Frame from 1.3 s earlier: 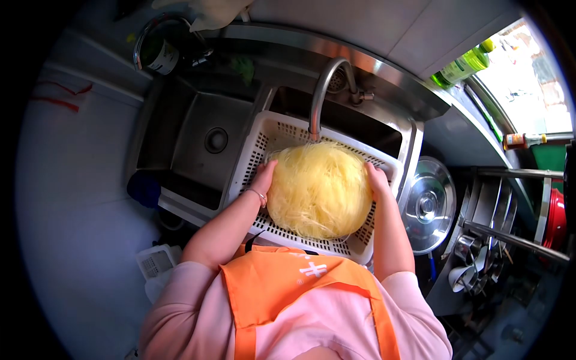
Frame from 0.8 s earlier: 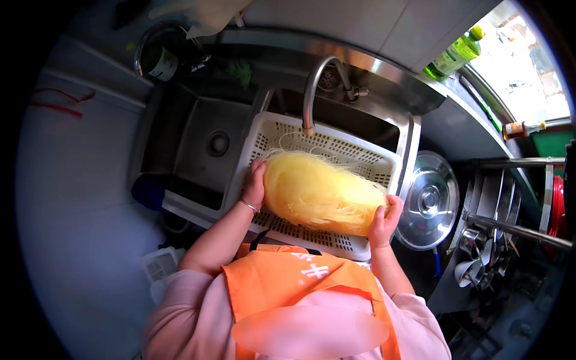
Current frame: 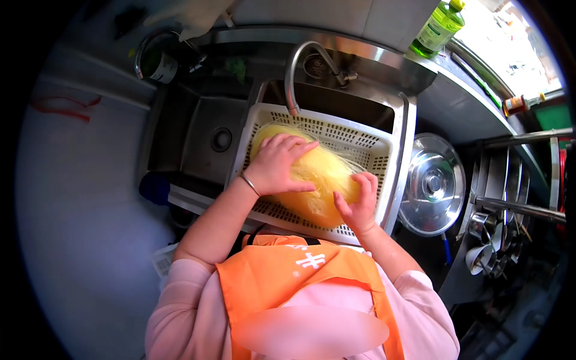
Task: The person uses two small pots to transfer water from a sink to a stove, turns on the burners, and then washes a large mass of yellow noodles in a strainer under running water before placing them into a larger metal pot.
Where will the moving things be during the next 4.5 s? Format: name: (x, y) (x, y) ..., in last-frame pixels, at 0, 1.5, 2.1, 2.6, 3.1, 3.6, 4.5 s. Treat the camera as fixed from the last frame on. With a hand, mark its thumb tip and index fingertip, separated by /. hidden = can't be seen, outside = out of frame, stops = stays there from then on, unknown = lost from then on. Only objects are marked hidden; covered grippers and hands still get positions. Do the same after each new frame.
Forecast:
bundle of yellow noodles: (308, 177) (301, 186) (284, 165) (298, 166) (300, 152) (299, 158) (293, 158)
left hand: (311, 183)/(316, 143) (263, 159)/(272, 147) (232, 142)/(237, 129) (282, 175)/(269, 129) (285, 150)/(271, 108) (283, 161)/(269, 117) (266, 149)/(252, 115)
right hand: (337, 190)/(354, 175) (347, 185)/(332, 187) (315, 179)/(336, 139) (371, 99)/(370, 91) (355, 78)/(353, 65) (370, 96)/(368, 80) (326, 189)/(346, 141)

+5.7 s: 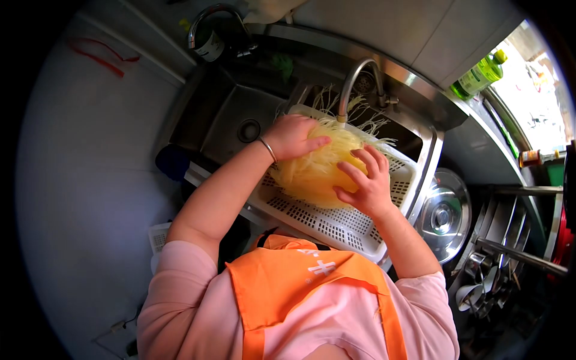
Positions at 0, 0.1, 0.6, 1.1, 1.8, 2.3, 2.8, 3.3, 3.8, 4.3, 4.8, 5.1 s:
bundle of yellow noodles: (322, 166) (323, 166) (330, 172) (337, 176) (336, 173) (339, 170) (340, 167) (342, 166) (343, 166) (344, 163) (341, 162) (339, 162)
left hand: (328, 139)/(315, 129) (330, 139)/(316, 130) (282, 146)/(275, 116) (291, 164)/(295, 138) (291, 142)/(300, 143) (297, 138)/(303, 137) (301, 129)/(312, 132) (303, 128)/(315, 131) (305, 127)/(316, 132) (310, 122)/(309, 131) (306, 129)/(302, 123) (316, 143)/(302, 122)
right hand: (341, 184)/(342, 162) (344, 186)/(345, 165) (359, 195)/(362, 176) (377, 201)/(386, 167) (381, 167)/(380, 161) (384, 162)/(380, 158) (387, 156)/(382, 155) (388, 157)/(383, 154) (391, 160)/(385, 156) (391, 153)/(385, 152) (342, 144)/(352, 118) (337, 146)/(348, 117)

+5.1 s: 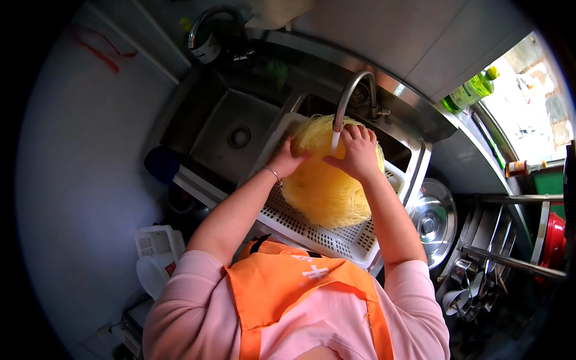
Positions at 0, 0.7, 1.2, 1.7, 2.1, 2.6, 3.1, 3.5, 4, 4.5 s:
left hand: (309, 152)/(295, 131) (305, 153)/(297, 140) (302, 177)/(301, 142) (294, 164)/(292, 144) (307, 170)/(302, 144) (321, 162)/(303, 134) (305, 150)/(295, 137) (318, 167)/(304, 133) (327, 167)/(311, 128) (310, 158)/(293, 131)
right hand: (330, 155)/(342, 127) (343, 148)/(348, 137) (308, 182)/(315, 143) (326, 167)/(321, 143) (358, 172)/(356, 153) (336, 182)/(336, 153) (350, 187)/(348, 168) (344, 187)/(342, 166) (345, 189)/(345, 172) (346, 205)/(348, 172)

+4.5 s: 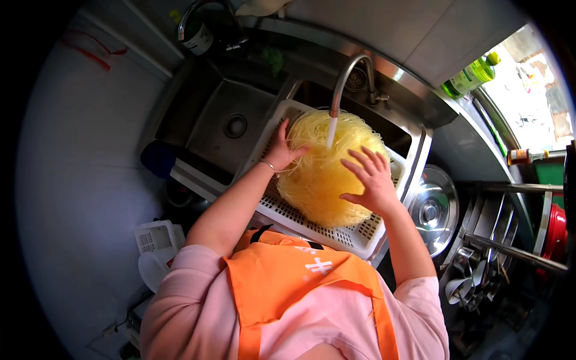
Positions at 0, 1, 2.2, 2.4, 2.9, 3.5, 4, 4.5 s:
left hand: (307, 146)/(289, 118) (288, 148)/(296, 152) (322, 163)/(330, 130) (317, 160)/(322, 133) (304, 158)/(305, 136) (289, 157)/(283, 138) (276, 147)/(281, 122) (322, 132)/(317, 104)
right hand: (345, 193)/(347, 159) (370, 167)/(364, 163) (337, 158)/(348, 136) (385, 155)/(392, 141) (376, 182)/(365, 176) (394, 176)/(377, 172) (379, 152)/(377, 148) (378, 140)/(378, 137)

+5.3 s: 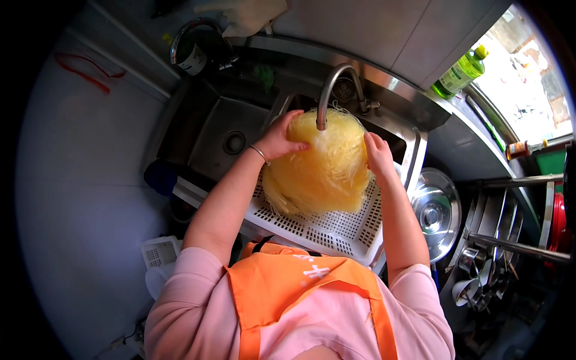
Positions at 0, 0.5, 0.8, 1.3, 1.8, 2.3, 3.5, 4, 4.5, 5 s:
left hand: (307, 145)/(303, 110) (306, 145)/(299, 113) (303, 148)/(295, 115) (293, 158)/(285, 123) (297, 156)/(293, 124) (298, 148)/(296, 126) (289, 144)/(275, 119) (293, 154)/(278, 140) (292, 159)/(286, 148) (279, 156)/(282, 155)
right hand: (367, 133)/(367, 134) (360, 131)/(364, 130) (354, 134)/(363, 130) (342, 144)/(356, 132) (345, 146)/(358, 131) (326, 171)/(339, 123) (382, 154)/(379, 157) (371, 154)/(354, 156) (341, 164)/(352, 147) (326, 154)/(338, 138)

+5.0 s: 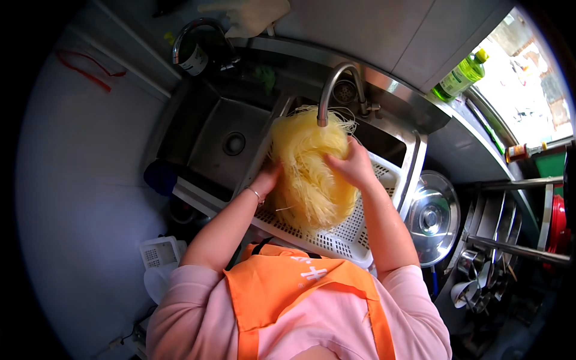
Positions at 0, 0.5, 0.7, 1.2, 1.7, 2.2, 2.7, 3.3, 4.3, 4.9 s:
left hand: (280, 158)/(283, 157) (321, 185)/(323, 172) (314, 190)/(317, 179) (324, 185)/(326, 174) (321, 177)/(320, 169) (301, 192)/(302, 185) (306, 197)/(309, 185) (323, 189)/(323, 175) (330, 196)/(335, 177) (309, 202)/(315, 184)
right hand: (327, 156)/(339, 140) (333, 150)/(340, 140) (338, 147)/(342, 139) (341, 146)/(345, 141) (334, 141)/(341, 135) (338, 134)/(343, 129) (339, 139)/(352, 127) (349, 160)/(357, 142) (351, 158)/(351, 142) (339, 164)/(348, 140)

